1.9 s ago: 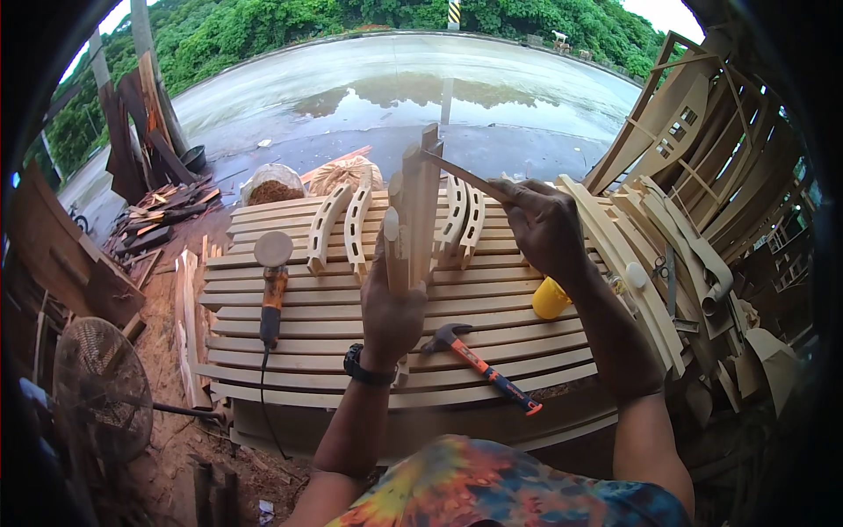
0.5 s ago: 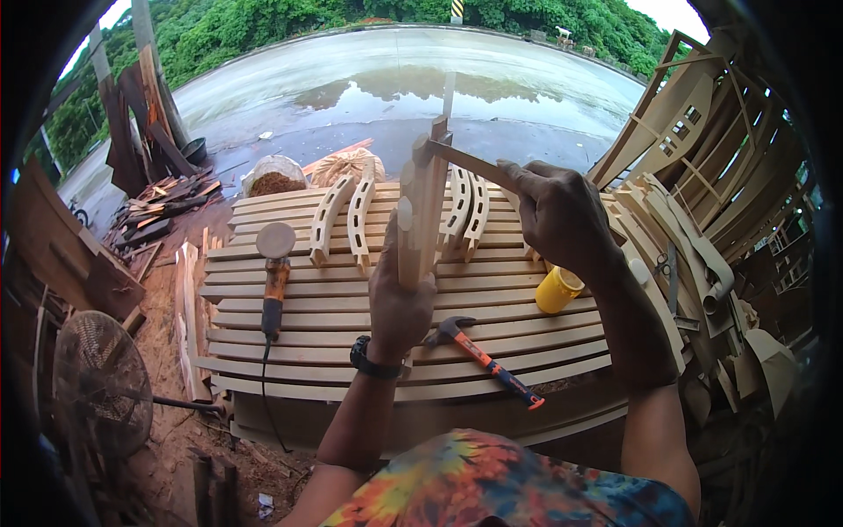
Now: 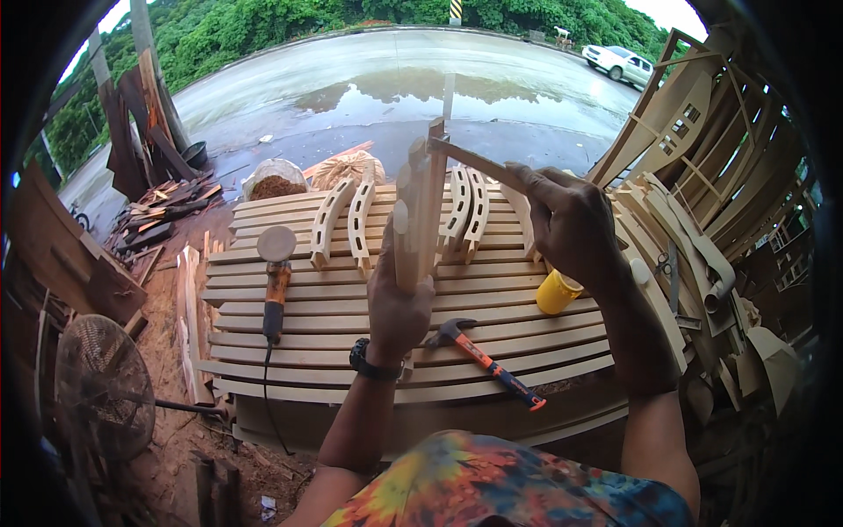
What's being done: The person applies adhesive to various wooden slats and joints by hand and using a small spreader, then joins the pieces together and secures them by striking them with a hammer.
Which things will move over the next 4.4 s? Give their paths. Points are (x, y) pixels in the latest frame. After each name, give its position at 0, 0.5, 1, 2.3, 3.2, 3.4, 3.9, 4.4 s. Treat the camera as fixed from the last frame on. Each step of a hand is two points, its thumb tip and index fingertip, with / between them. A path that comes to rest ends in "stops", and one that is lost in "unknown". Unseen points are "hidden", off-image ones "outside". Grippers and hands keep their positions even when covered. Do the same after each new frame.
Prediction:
flat wooden glue spreader: (483, 166) (483, 169) (500, 161) (487, 196) (482, 197) (476, 199) (484, 196) (486, 186)
left hand: (421, 283)/(402, 222) (419, 280)/(401, 226) (418, 281)/(401, 229) (420, 278)/(410, 236) (422, 274)/(413, 249) (422, 274)/(413, 250) (418, 279)/(408, 239) (419, 278)/(404, 236)
right hand: (535, 191)/(509, 165) (521, 188)/(497, 171) (543, 181)/(516, 165) (543, 219)/(513, 191) (536, 219)/(509, 193) (525, 220)/(498, 198) (536, 214)/(504, 196) (531, 199)/(503, 186)

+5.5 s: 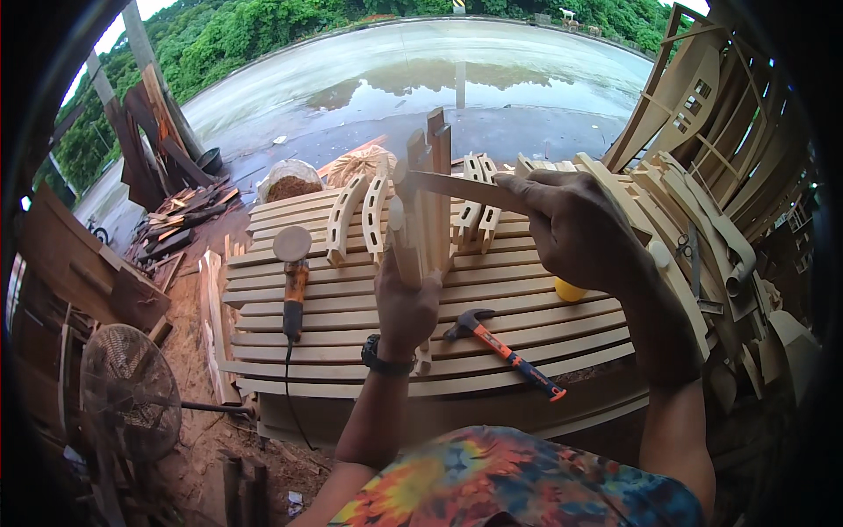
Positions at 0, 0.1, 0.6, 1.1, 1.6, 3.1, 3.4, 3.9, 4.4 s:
flat wooden glue spreader: (485, 194) (484, 199) (484, 201) (489, 196) (496, 182) (447, 250) (455, 260) (480, 224) (480, 227)
right hand: (538, 206)/(506, 174) (542, 215)/(507, 182) (538, 218)/(507, 197) (541, 210)/(510, 192) (544, 194)/(516, 179) (480, 285)/(465, 248) (499, 291)/(474, 256) (532, 242)/(506, 211) (528, 238)/(507, 218)

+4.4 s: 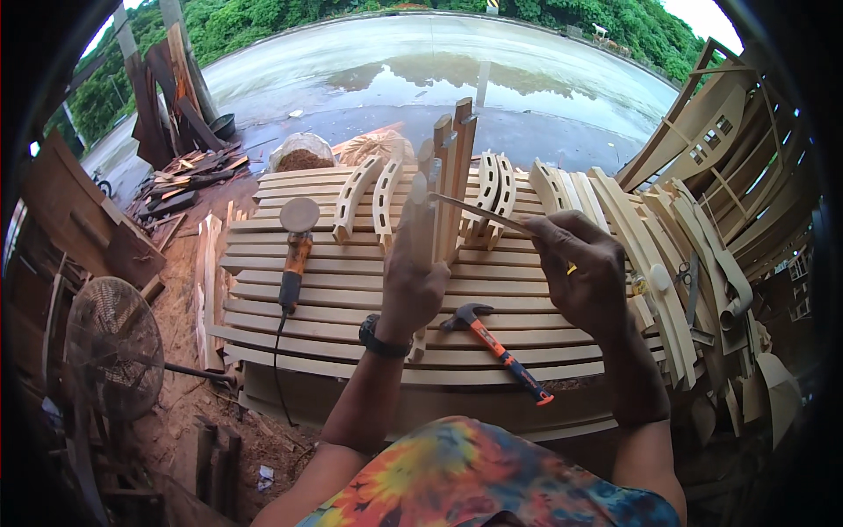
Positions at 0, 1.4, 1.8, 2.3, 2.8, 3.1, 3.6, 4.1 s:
wooden slat assembly on a curved rail: (437, 198) (425, 211) (431, 214) (427, 210) (442, 199) stops
flat wooden glue spreader: (498, 219) (655, 246) (620, 279) (630, 281) (560, 210) (517, 208) (504, 213) (520, 202)
left hand: (433, 264)/(432, 215) (422, 254)/(414, 239) (424, 256)/(417, 242) (423, 258)/(415, 243) (442, 260)/(440, 239) (439, 258)/(438, 228) (436, 264)/(434, 223) (440, 259)/(438, 239)
right hand: (543, 236)/(527, 213) (638, 236)/(633, 234) (593, 273)/(594, 272) (644, 291)/(635, 278) (596, 241)/(580, 216) (557, 231)/(534, 209) (548, 234)/(521, 213) (557, 211)/(539, 185)

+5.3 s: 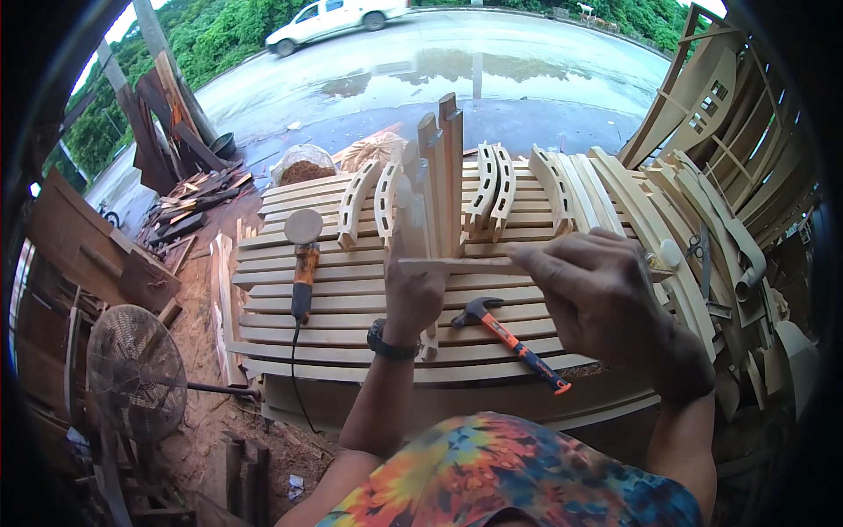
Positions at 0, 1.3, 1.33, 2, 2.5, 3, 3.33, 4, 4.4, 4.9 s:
flat wooden glue spreader: (494, 266) (492, 198) (493, 197) (488, 201) (517, 185) (507, 185) (503, 191) (504, 244) (566, 193) (502, 191)
right hand: (549, 262)/(524, 233) (548, 199)/(525, 191) (548, 197)/(525, 189) (529, 212)/(508, 197) (560, 190)/(534, 173) (542, 187)/(515, 162) (542, 195)/(515, 171) (558, 240)/(530, 209) (599, 207)/(584, 174) (549, 195)/(523, 187)

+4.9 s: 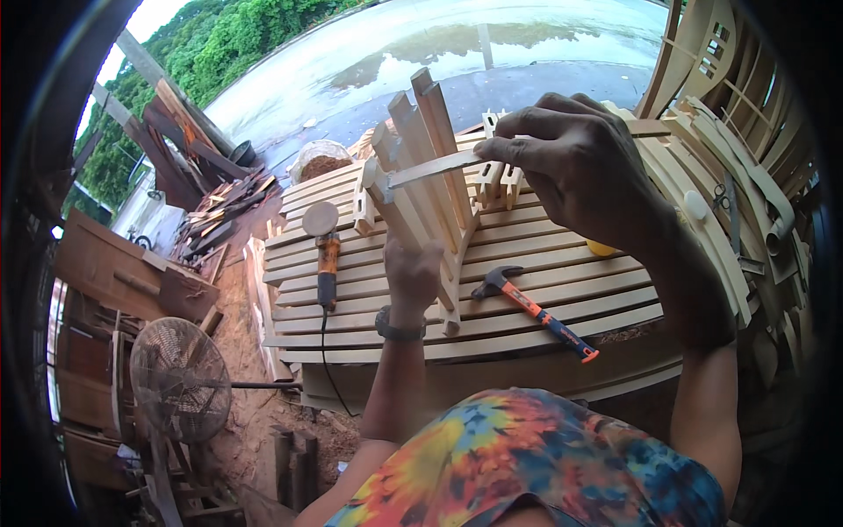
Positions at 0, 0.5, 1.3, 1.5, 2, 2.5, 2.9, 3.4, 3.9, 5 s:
wooden slat assembly on a curved rail: (421, 187) (427, 184) (424, 189) (431, 182) (434, 182) (425, 180) (413, 180) (410, 186) (410, 192) (396, 194)
flat wooden glue spreader: (472, 157) (489, 143) (577, 151) (527, 157) (499, 169) (597, 137) (658, 191) (644, 214) (650, 236) (651, 238)
left hand: (433, 236)/(431, 226) (438, 239)/(435, 227) (436, 240)/(432, 234) (441, 238)/(436, 228) (446, 238)/(438, 224) (438, 245)/(436, 232) (426, 236)/(417, 226) (425, 242)/(417, 235) (430, 241)/(422, 242) (441, 274)/(410, 246)
right hand: (525, 153)/(493, 148) (525, 133)/(501, 132) (605, 157)/(577, 137) (556, 162)/(521, 141) (541, 171)/(503, 156) (612, 161)/(591, 136) (659, 199)/(657, 188) (639, 220)/(640, 213) (629, 233)/(632, 225) (553, 254)/(556, 236)

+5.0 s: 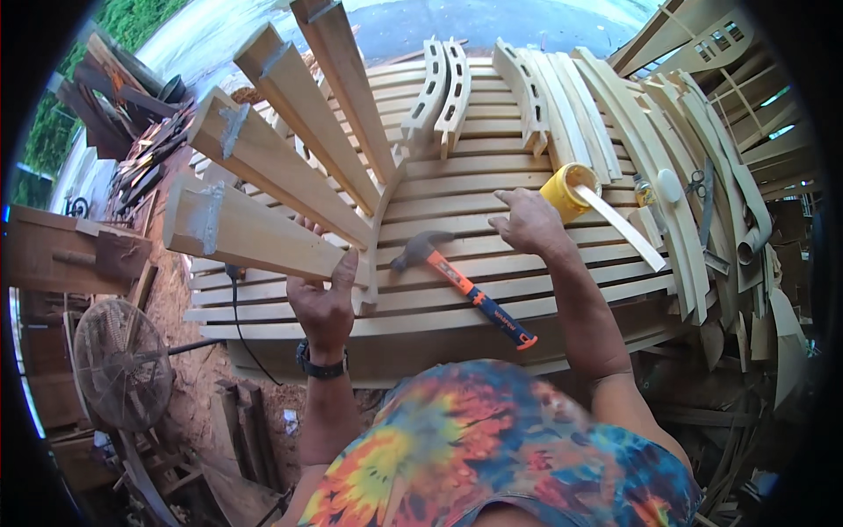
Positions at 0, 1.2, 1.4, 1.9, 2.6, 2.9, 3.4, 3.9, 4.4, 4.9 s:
wooden slat assembly on a curved rail: (292, 152) (278, 126) (290, 109) (368, 90) (357, 72) (320, 80) (345, 66) (365, 73) (286, 121) (341, 127)
curved slotted wooden rail: (427, 92) (427, 92) (427, 92) (427, 92) (427, 92) (427, 92) (443, 90) (445, 93) (519, 240) (541, 292)
curved slotted wooden rail: (454, 95) (454, 95) (454, 95) (442, 65) (438, 85) (502, 103) (465, 97) stops
left hand: (349, 252)/(311, 216) (308, 182)/(304, 167) (342, 165)/(339, 161) (383, 162)/(328, 128) (387, 154)/(326, 114) (348, 143)/(339, 136) (371, 165)/(332, 138) (383, 146)/(330, 122) (282, 139)/(285, 134) (304, 141)/(315, 139)
right hand: (494, 218)/(500, 194) (501, 231)/(506, 209) (477, 211)/(484, 187) (417, 110)/(444, 82) (461, 120)/(480, 99) (501, 126)/(521, 112) (438, 105)/(484, 89) (454, 107)/(475, 112) (556, 264)/(558, 213) (575, 319)/(590, 267)

